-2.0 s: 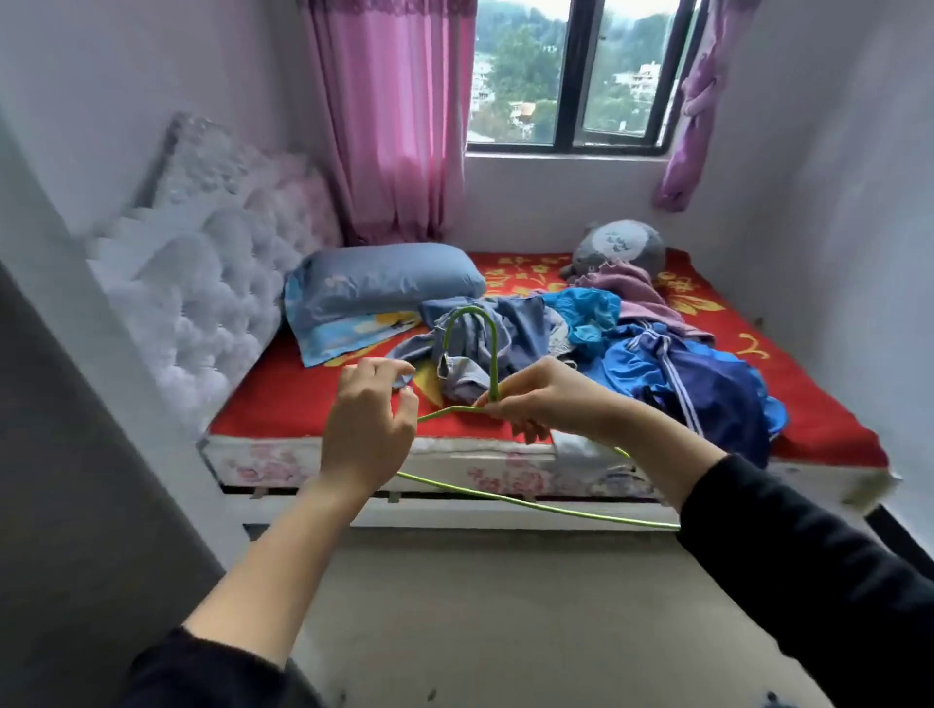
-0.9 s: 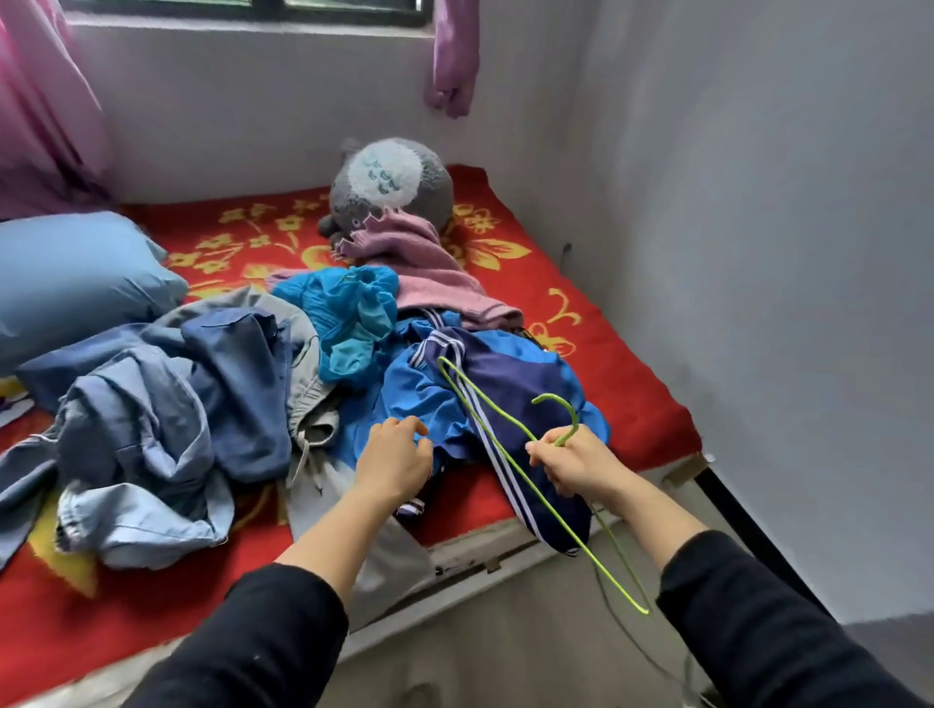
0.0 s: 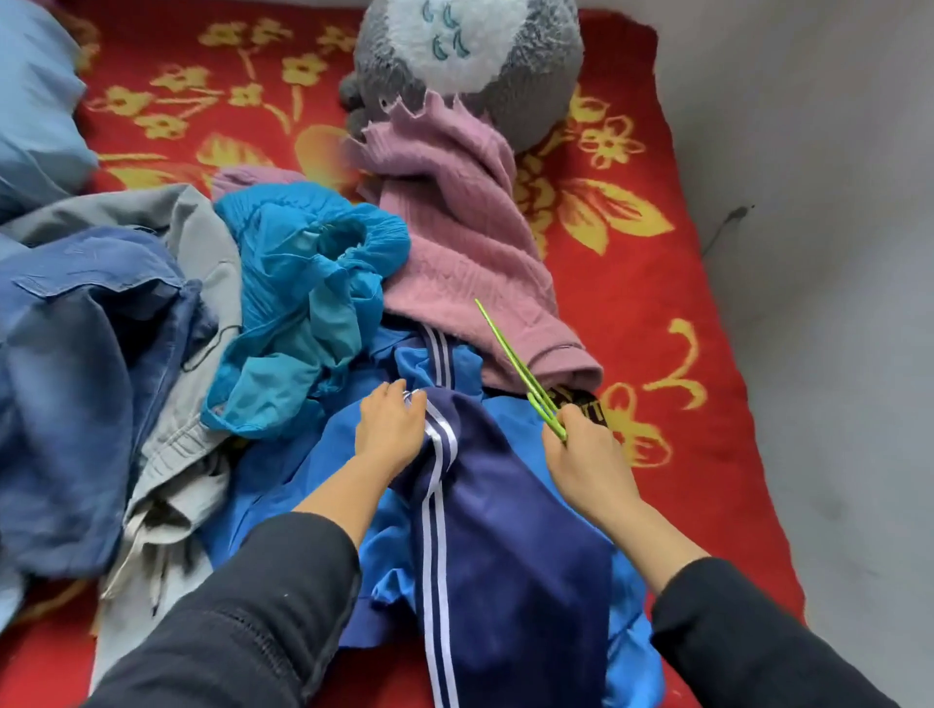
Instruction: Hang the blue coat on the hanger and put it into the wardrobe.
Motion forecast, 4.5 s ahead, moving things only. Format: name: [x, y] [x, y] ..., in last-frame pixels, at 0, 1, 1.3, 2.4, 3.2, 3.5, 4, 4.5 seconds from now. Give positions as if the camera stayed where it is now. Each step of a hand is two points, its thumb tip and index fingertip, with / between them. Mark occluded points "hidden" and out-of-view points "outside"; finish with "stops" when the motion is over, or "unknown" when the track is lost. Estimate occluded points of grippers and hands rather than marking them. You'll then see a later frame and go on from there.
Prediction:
green wire hanger: [537, 394] [463, 430] [445, 407] outside [654, 698] [511, 588] outside outside
blue jacket with striped navy sleeves: [467, 526] [429, 549] [427, 573] [445, 703] outside outside outside outside
left hand: [413, 391]/[411, 401] [420, 593]/[432, 564] [363, 443]/[341, 376] unknown
right hand: [553, 422]/[561, 436] [451, 461]/[457, 470] [445, 469]/[470, 499] outside [613, 624]/[596, 688] [451, 461]/[482, 557] unknown

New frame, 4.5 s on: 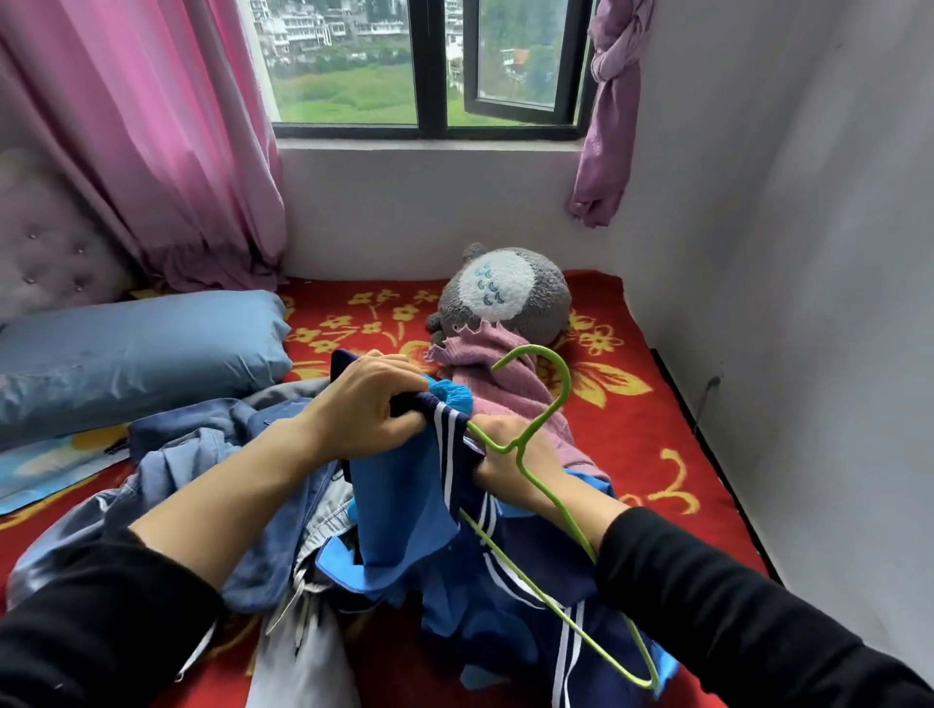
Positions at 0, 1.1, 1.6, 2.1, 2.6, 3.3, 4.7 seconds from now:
green wire hanger: [514, 474] [483, 326] [364, 52] hidden hidden hidden hidden
blue jacket with striped navy sleeves: [467, 555] [483, 512] [395, 461] outside hidden hidden hidden
left hand: [414, 410]/[392, 406] [405, 351]/[393, 378] [212, 142]/[246, 181] unknown
right hand: [478, 457]/[479, 451] [550, 324]/[549, 368] [545, 98]/[556, 139] outside/[411, 80] unknown

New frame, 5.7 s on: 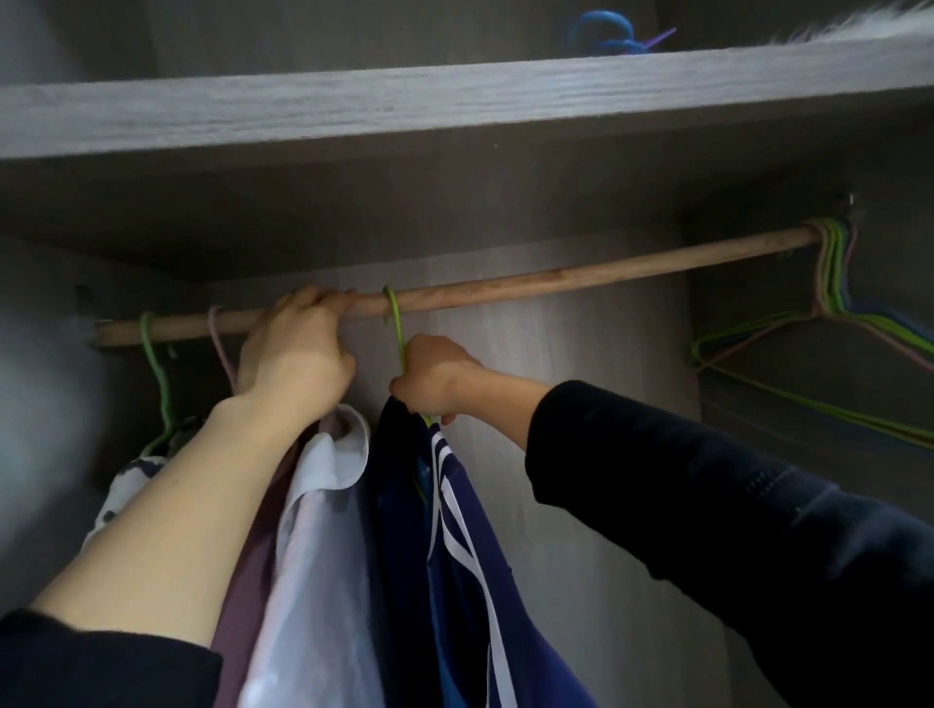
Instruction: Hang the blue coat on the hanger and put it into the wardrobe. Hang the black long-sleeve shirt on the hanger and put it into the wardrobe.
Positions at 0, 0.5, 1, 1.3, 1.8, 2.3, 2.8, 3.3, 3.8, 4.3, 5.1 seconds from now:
green wire hanger: [404, 368] [401, 378] [398, 388] [398, 388] hidden hidden hidden hidden hidden hidden hidden
blue jacket with striped navy sleeves: [460, 577] [484, 452] [484, 452] [484, 452] [484, 452] [484, 452] hidden hidden hidden hidden hidden
pink wire hanger: [820, 324] [820, 324] [820, 324] [825, 316] [797, 342] outside hidden hidden hidden hidden hidden
left hand: [331, 340]/[346, 283] [452, 303]/[447, 259] [659, 291]/[648, 239] [644, 288]/[638, 261] [649, 294]/[640, 260] [835, 421]/[796, 350] unknown
right hand: [401, 381]/[412, 388] [523, 349]/[557, 368] [804, 335]/[806, 306] [848, 333]/[819, 298] [775, 304]/[790, 314] outside unknown

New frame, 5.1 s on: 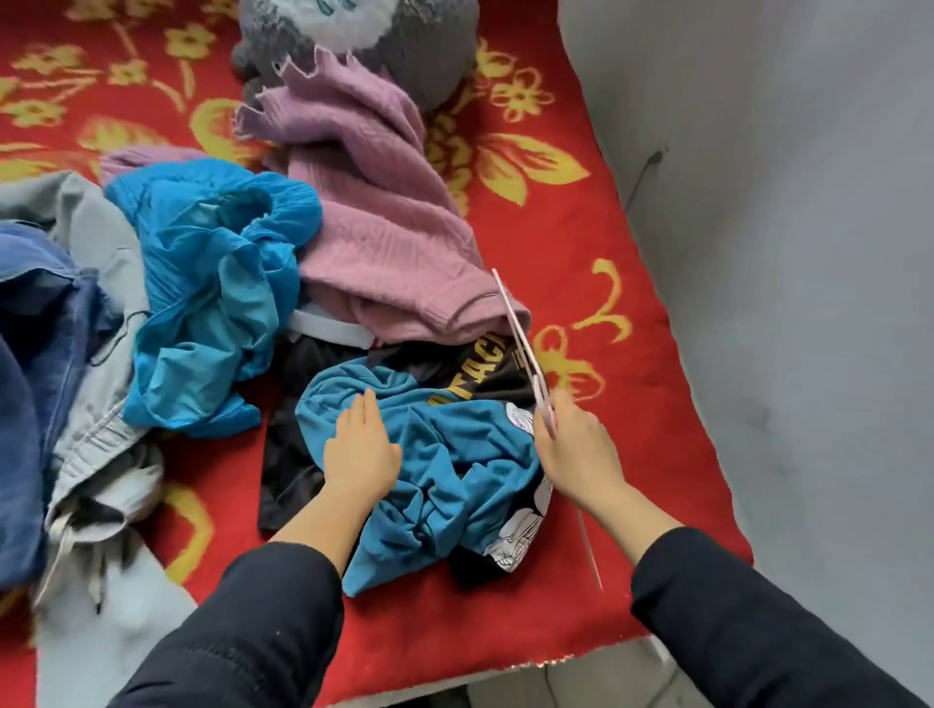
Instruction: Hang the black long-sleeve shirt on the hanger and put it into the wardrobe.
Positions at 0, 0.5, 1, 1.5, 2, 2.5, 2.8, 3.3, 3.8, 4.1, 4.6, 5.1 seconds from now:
pink wire hanger: [540, 394] [505, 434] [492, 437] [486, 430] [506, 484] [578, 478] [698, 221] hidden hidden outside hidden hidden
black long-sleeve shirt with teal panel: [438, 467] [440, 497] [439, 511] [429, 510] [422, 500] [446, 498] [345, 508] [106, 623] outside [98, 575] [169, 638] hidden
left hand: [391, 438]/[364, 384] [416, 518]/[396, 497] [396, 477]/[387, 483] [440, 551]/[419, 554] [418, 420]/[394, 371] [397, 382]/[420, 378] outside/[233, 11] unknown
right hand: [546, 413]/[553, 425] [505, 467]/[516, 487] [487, 455]/[495, 485] [445, 448]/[444, 449] [465, 485]/[460, 487] [522, 430]/[502, 419] [616, 139]/[683, 145] unknown

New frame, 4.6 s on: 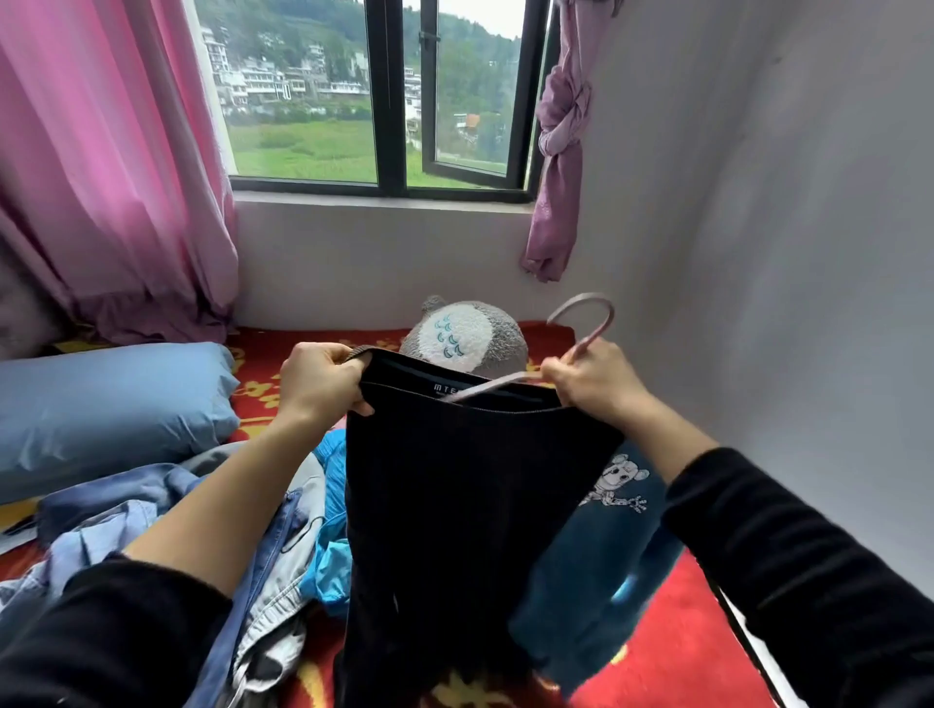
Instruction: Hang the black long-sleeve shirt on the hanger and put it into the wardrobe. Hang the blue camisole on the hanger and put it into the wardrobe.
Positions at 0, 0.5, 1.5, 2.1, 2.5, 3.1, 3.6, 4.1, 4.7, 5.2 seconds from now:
pink wire hanger: [540, 374] [525, 333] hidden hidden hidden hidden hidden hidden hidden hidden
black long-sleeve shirt with teal panel: [489, 533] [469, 512] [122, 707] hidden hidden hidden hidden hidden hidden hidden
left hand: [366, 356]/[370, 376] [363, 336]/[364, 346] unknown
right hand: [549, 362]/[569, 394] [501, 308]/[515, 353] unknown

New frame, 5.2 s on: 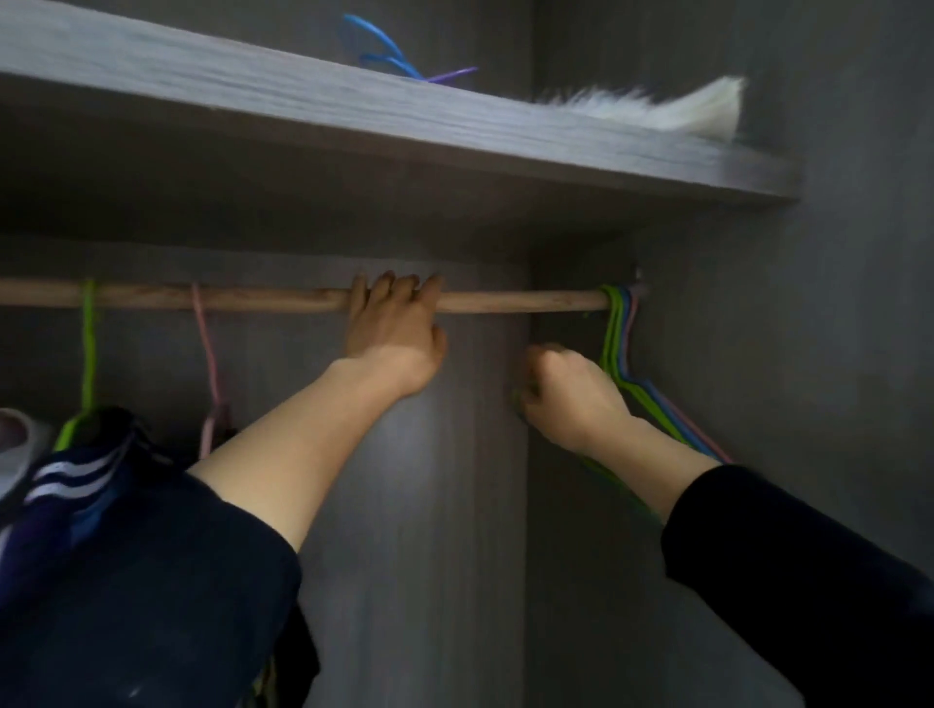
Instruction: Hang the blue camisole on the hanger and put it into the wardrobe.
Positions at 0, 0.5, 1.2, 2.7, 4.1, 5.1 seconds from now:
green wire hanger: [613, 372] [606, 398] [548, 464] hidden hidden hidden
left hand: [440, 318]/[439, 266] [447, 306]/[439, 292] [453, 331]/[445, 283] unknown
right hand: [523, 384]/[529, 372] [629, 379]/[621, 368] [533, 424]/[568, 455] unknown

